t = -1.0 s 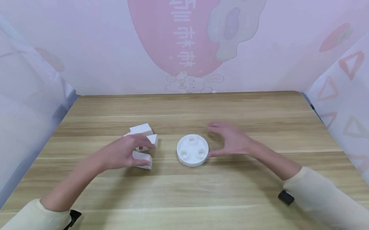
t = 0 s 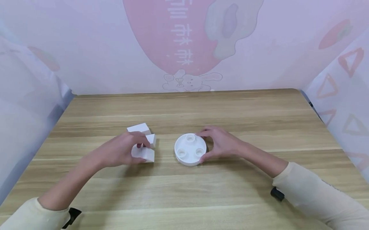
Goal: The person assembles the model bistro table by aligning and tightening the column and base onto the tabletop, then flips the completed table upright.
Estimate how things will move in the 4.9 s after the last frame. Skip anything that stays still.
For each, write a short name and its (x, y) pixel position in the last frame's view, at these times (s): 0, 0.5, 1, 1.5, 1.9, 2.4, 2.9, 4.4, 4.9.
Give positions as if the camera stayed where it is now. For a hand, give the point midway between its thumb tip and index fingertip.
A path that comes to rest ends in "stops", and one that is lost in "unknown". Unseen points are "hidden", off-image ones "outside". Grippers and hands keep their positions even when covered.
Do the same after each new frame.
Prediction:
white square threaded leg: (143, 153) (157, 140) (171, 141) (179, 149) (178, 152) (180, 151) (178, 150) (178, 145) (181, 144)
left hand: (141, 155) (148, 138) (159, 139) (169, 148) (170, 151) (174, 151) (173, 149) (171, 142) (174, 139)

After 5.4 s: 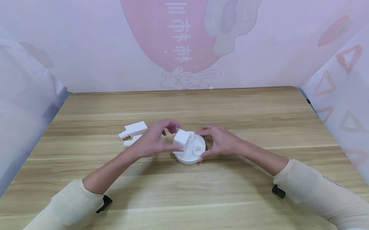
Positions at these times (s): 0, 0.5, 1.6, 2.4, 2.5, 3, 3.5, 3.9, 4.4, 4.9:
left hand: (175, 139) (176, 140) (175, 148) (170, 147) (170, 147) (170, 148) (169, 149) (160, 146) (166, 147) (157, 145)

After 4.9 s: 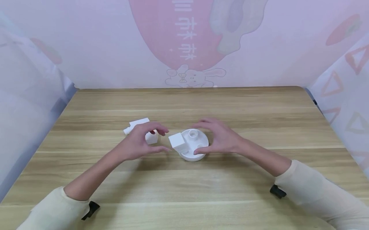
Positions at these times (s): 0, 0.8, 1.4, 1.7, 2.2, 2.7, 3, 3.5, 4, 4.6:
round white top with three sockets: (193, 144) (192, 142) (191, 140) (187, 138) (187, 137) (188, 140) (189, 142) stops
white square threaded leg: (179, 143) (184, 143) (186, 144) (193, 140) (195, 139) (202, 135) (203, 134) stops
white square threaded leg: (150, 137) (150, 137) (145, 138) (146, 137) (149, 136) (160, 127) (172, 131) (180, 134) (184, 138) (188, 140)
left hand: (161, 141) (139, 133) (139, 134) (143, 137) (146, 135) (152, 125) (162, 130) (169, 135) (172, 137) (178, 141)
right hand: (186, 140) (177, 140) (182, 144) (188, 141) (188, 139) (198, 133) (199, 130) stops

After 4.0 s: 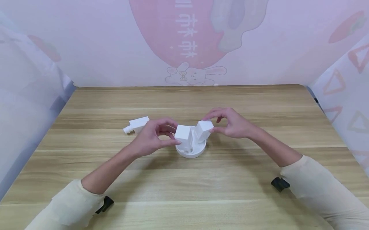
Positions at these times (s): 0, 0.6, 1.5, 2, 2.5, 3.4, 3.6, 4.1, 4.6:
white square threaded leg: (184, 138) (188, 140) (190, 139) (192, 139) (195, 144) (189, 144) (186, 144) (184, 145) (185, 142)
left hand: (172, 136) (178, 139) (185, 137) (186, 136) (185, 142) (182, 142) (180, 143) (179, 144) (178, 138)

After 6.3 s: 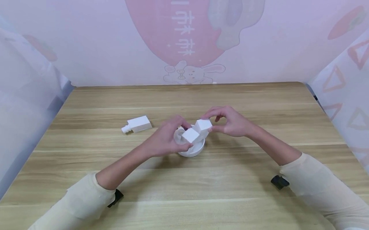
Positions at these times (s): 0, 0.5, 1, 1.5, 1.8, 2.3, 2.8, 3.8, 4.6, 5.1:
white square threaded leg: (190, 139) (191, 144) (191, 144) (186, 146) stops
left hand: (184, 138) (183, 141) (183, 144) (180, 147) (181, 146) (180, 147) (180, 147) (180, 147) (165, 136) (143, 122)
right hand: (198, 125) (198, 126) (198, 125) (198, 125) (198, 125) (198, 125) (198, 125) (198, 125) (199, 123) (182, 146)

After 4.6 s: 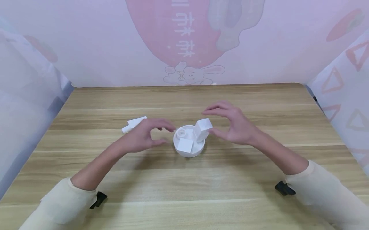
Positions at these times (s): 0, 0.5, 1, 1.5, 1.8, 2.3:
white square threaded leg: (202, 129) (202, 129) (202, 124) (191, 121) (190, 121) (181, 121)
white square threaded leg: (185, 146) (185, 146) (185, 146) (196, 142) (195, 141) (201, 134)
white square threaded leg: (136, 123) (140, 124) (141, 125) (145, 124) (148, 120) (160, 123)
left hand: (165, 137) (143, 123) (139, 123) (141, 121) (144, 117) (153, 119)
right hand: (198, 124) (182, 146) (182, 147) (190, 142) (189, 143) (196, 132)

